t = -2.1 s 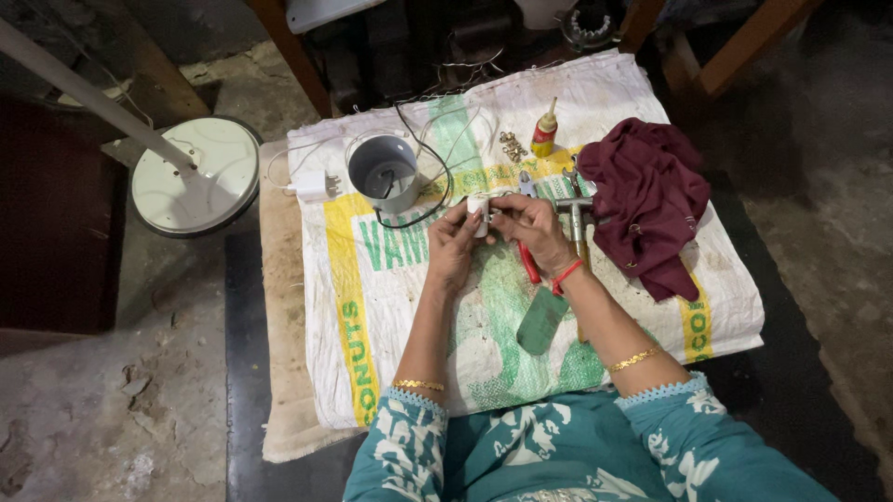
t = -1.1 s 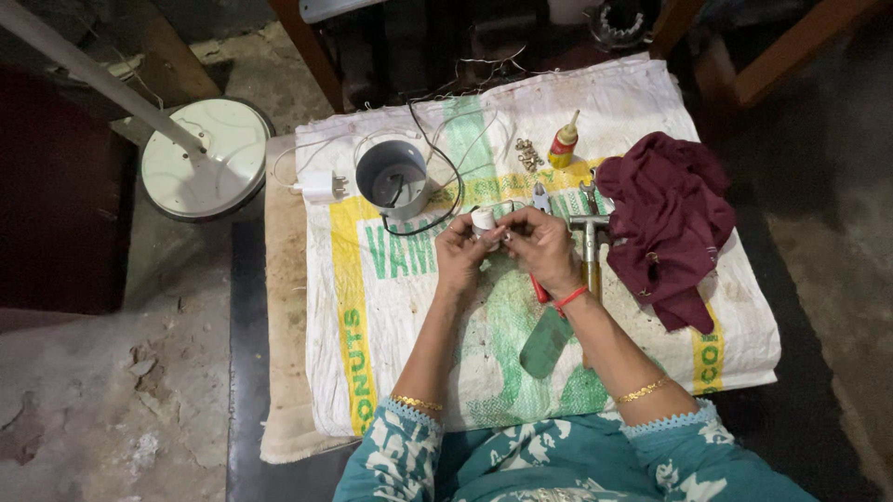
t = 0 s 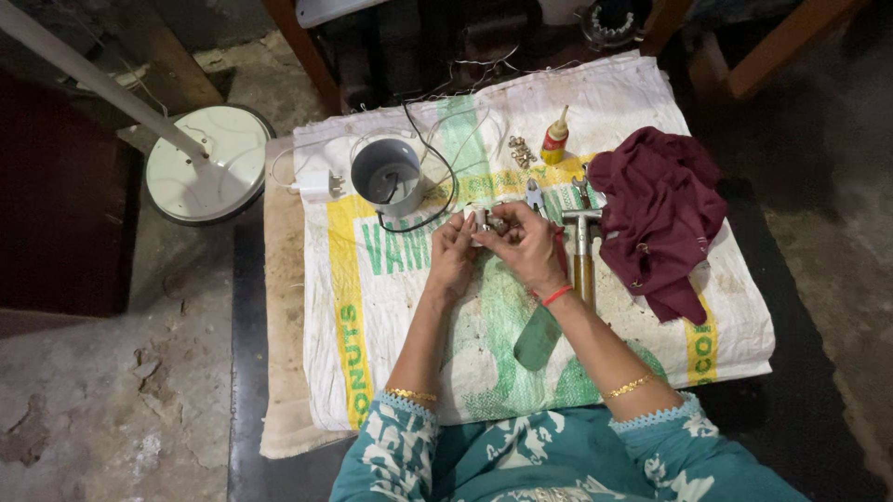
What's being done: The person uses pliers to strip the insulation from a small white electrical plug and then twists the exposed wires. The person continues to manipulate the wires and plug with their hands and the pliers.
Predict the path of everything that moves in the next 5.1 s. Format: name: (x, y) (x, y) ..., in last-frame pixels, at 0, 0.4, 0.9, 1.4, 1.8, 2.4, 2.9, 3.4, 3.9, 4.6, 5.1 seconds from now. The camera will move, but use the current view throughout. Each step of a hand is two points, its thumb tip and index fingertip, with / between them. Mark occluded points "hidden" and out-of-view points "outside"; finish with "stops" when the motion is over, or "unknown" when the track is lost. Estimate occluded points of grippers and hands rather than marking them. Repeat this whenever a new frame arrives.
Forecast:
small white cylindrical plug: (473, 222) (476, 224) (475, 221) (474, 222) (475, 222) (463, 219) (459, 219) (453, 218) stops
red-handled pliers: (543, 230) (543, 230) (543, 230) (543, 230) (543, 230) (543, 230) (535, 230) (534, 252) (497, 252) stops
curved metal clamp: (487, 222) (490, 220) (489, 217) (487, 219) (485, 220) (482, 221) (474, 218) (469, 216) hidden hidden hidden
left hand: (472, 219)/(477, 226) (474, 222)/(482, 219) (473, 222)/(478, 216) (481, 225)/(476, 218) (482, 225)/(482, 218) (466, 218)/(475, 213) (457, 218)/(469, 213) (448, 212)/(464, 213) (446, 212)/(457, 216) stops
right hand: (478, 237)/(494, 216) (489, 230)/(491, 218) (482, 228)/(489, 215) (488, 229)/(494, 224) (489, 229)/(492, 226) (498, 217)/(503, 212) (502, 272)/(540, 249) (527, 295)/(532, 267) (505, 299)/(500, 258) (499, 302)/(496, 253) (498, 300)/(497, 254)

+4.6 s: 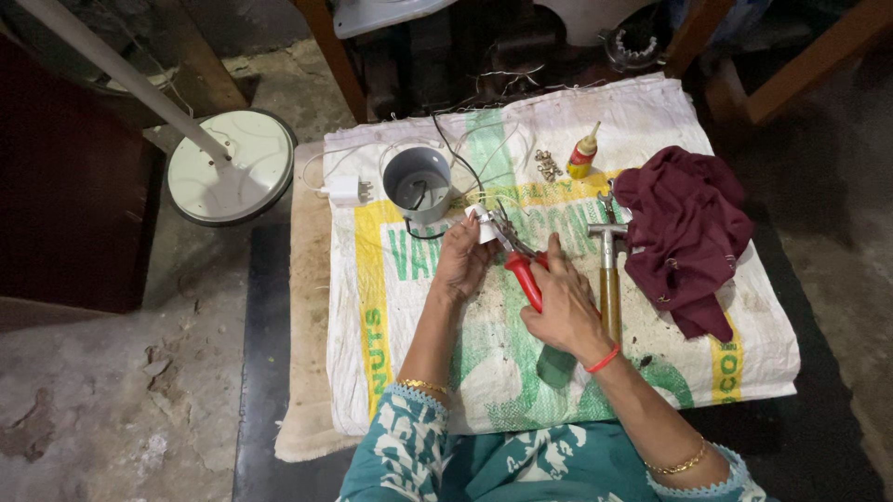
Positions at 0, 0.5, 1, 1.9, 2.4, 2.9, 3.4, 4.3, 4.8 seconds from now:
right hand: (528, 310)/(526, 261) (527, 308)/(527, 262) (522, 310)/(517, 259) (526, 302)/(528, 246) (516, 304)/(521, 240) (515, 307)/(528, 243) (520, 304)/(525, 237) (536, 298)/(539, 259) (534, 294)/(537, 261)

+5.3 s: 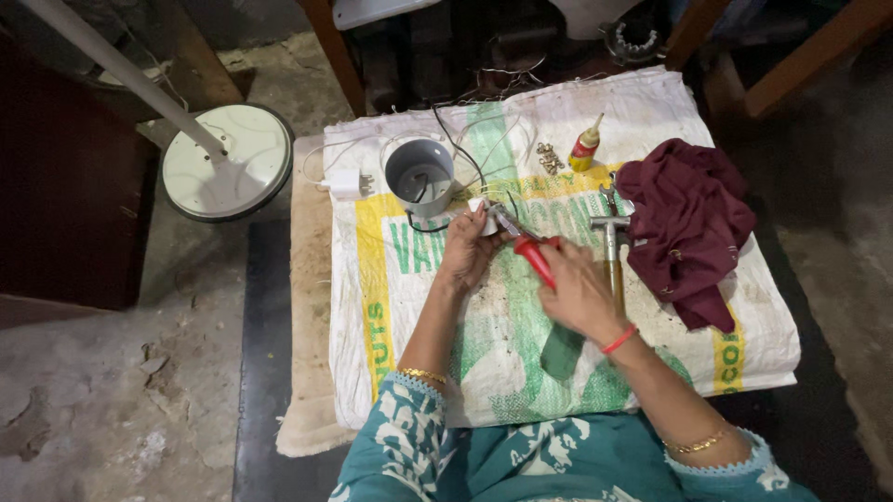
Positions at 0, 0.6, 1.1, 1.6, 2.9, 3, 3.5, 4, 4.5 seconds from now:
small white cylindrical plug: (483, 216) (495, 221) (504, 228) (510, 231) (517, 241) (520, 242) (514, 247) hidden hidden
red-handled pliers: (529, 247) (572, 256) stops
short black wire piece: hidden (515, 212) (531, 161) (538, 174) (547, 196) (564, 191) (538, 198) (534, 211) (536, 206)
left hand: (482, 211)/(494, 210) (493, 214)/(508, 218) (504, 226)/(513, 226) (519, 237)/(523, 224) (527, 258)/(515, 234) (528, 261)/(515, 235) (535, 270)/(509, 231) (536, 232)/(528, 210) (532, 239)/(536, 217)
right hand: (550, 290)/(544, 261) (525, 213)/(526, 192) (528, 158)/(530, 157) (546, 178)/(542, 157) (538, 209)/(548, 180) (557, 206)/(571, 171) (549, 203)/(547, 184) (544, 214)/(536, 178) (543, 200)/(541, 203)

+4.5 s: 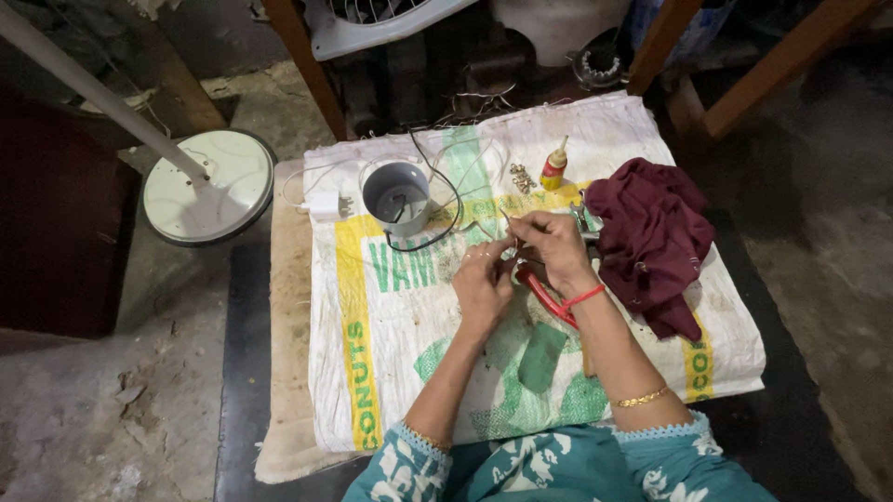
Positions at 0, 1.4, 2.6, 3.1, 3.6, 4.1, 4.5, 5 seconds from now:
short black wire piece: (511, 233) (513, 242) (514, 235) (457, 231) (498, 243) (488, 244) stops
left hand: (508, 264)/(511, 243) (517, 252)/(514, 242) (521, 240)/(517, 243) (459, 235)/(460, 235) (494, 243)/(497, 240) (492, 248)/(491, 242) stops
right hand: (518, 227)/(515, 229) (529, 214)/(516, 212) (518, 217)/(517, 222) (528, 314)/(557, 263) (555, 312)/(557, 293) (563, 302)/(555, 275) (558, 300)/(555, 272) (563, 293)/(560, 279)

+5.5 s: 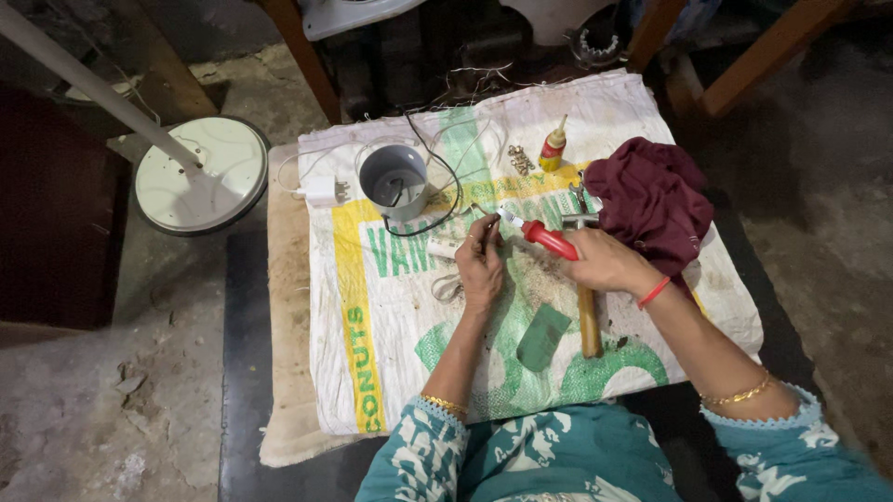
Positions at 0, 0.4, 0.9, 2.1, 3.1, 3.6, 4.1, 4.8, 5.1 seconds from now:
red-handled pliers: (541, 234) (540, 237) (544, 236) (545, 256) stops
left hand: (496, 230)/(498, 220) (498, 229)/(499, 219) (497, 229)/(499, 227) (503, 230)/(503, 230) (506, 233)/(506, 234) (508, 234)/(505, 237) (505, 228)/(506, 233) (497, 234)/(498, 228) (497, 232)/(496, 226)
right hand: (567, 269)/(569, 258) (568, 263)/(564, 241) (568, 261)/(569, 250) (512, 205)/(512, 213) (512, 216)/(514, 219) (512, 221)/(511, 219) (512, 215)/(513, 217) (498, 225)/(497, 218) (483, 206)/(489, 212)

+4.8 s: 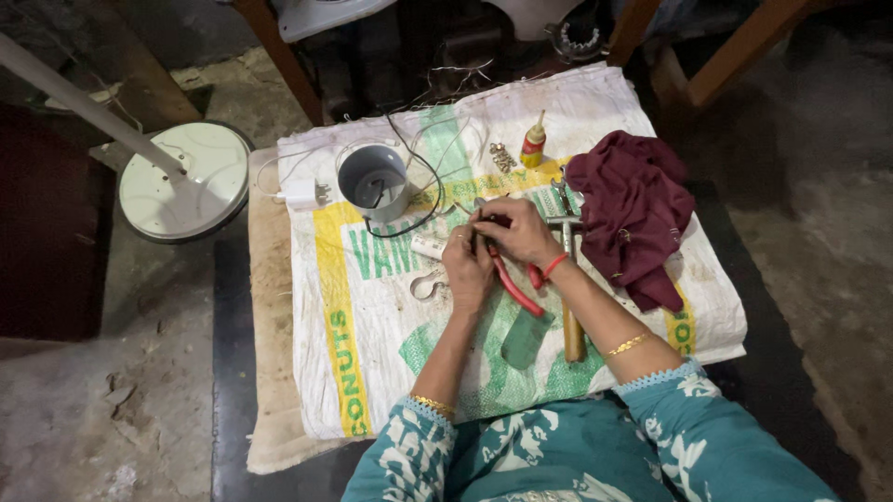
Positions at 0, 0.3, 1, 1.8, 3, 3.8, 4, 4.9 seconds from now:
red-handled pliers: (511, 258) (511, 258) (511, 258) (511, 258) (511, 251) (512, 255) (517, 256) (526, 229)
right hand: (479, 225)/(478, 219) (463, 207)/(470, 212) (466, 203)/(476, 214) (507, 211)/(513, 201) (543, 273)/(539, 256) (542, 275)/(539, 255) (541, 276)/(536, 256) (534, 240)/(535, 223)

